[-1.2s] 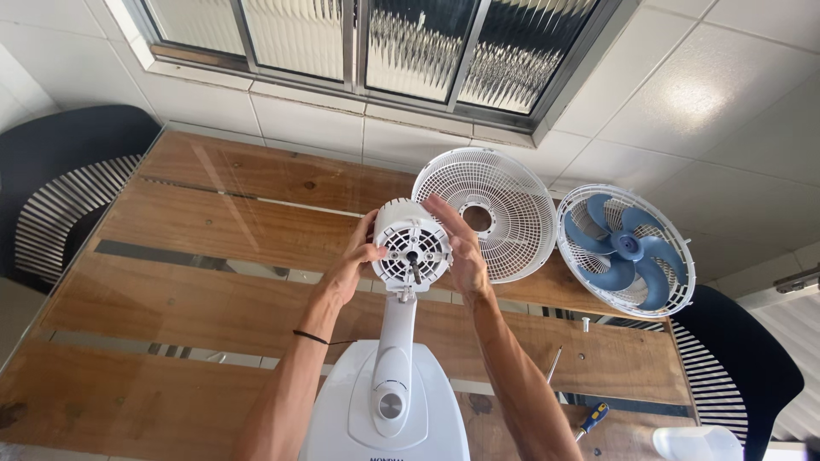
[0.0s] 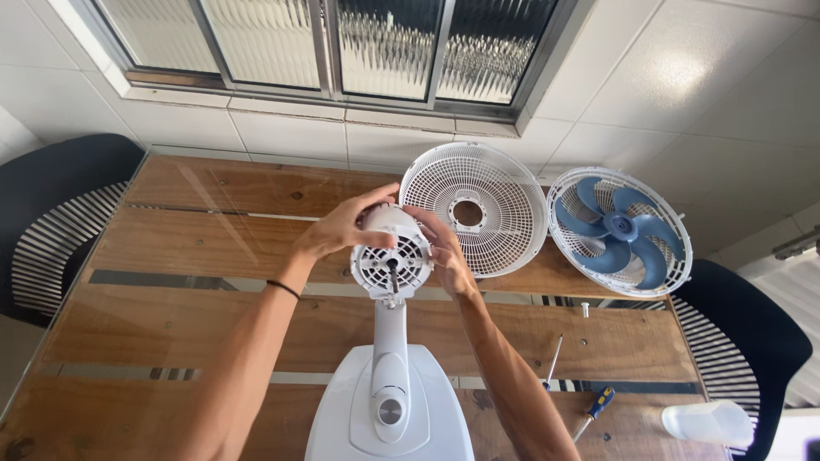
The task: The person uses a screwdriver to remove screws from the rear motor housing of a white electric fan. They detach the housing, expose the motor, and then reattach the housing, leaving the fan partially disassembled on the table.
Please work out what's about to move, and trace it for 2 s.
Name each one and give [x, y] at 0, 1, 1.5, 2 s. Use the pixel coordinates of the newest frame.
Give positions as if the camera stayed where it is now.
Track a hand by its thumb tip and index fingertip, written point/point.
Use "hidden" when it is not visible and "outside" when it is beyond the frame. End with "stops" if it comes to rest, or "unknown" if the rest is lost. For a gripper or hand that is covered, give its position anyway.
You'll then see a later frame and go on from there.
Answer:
left hand: [391, 243]/[394, 188] [380, 267]/[379, 200] [374, 255]/[378, 204] [373, 276]/[368, 204]
right hand: [433, 254]/[408, 210] [405, 242]/[386, 208] [406, 246]/[386, 210] [434, 272]/[422, 208]

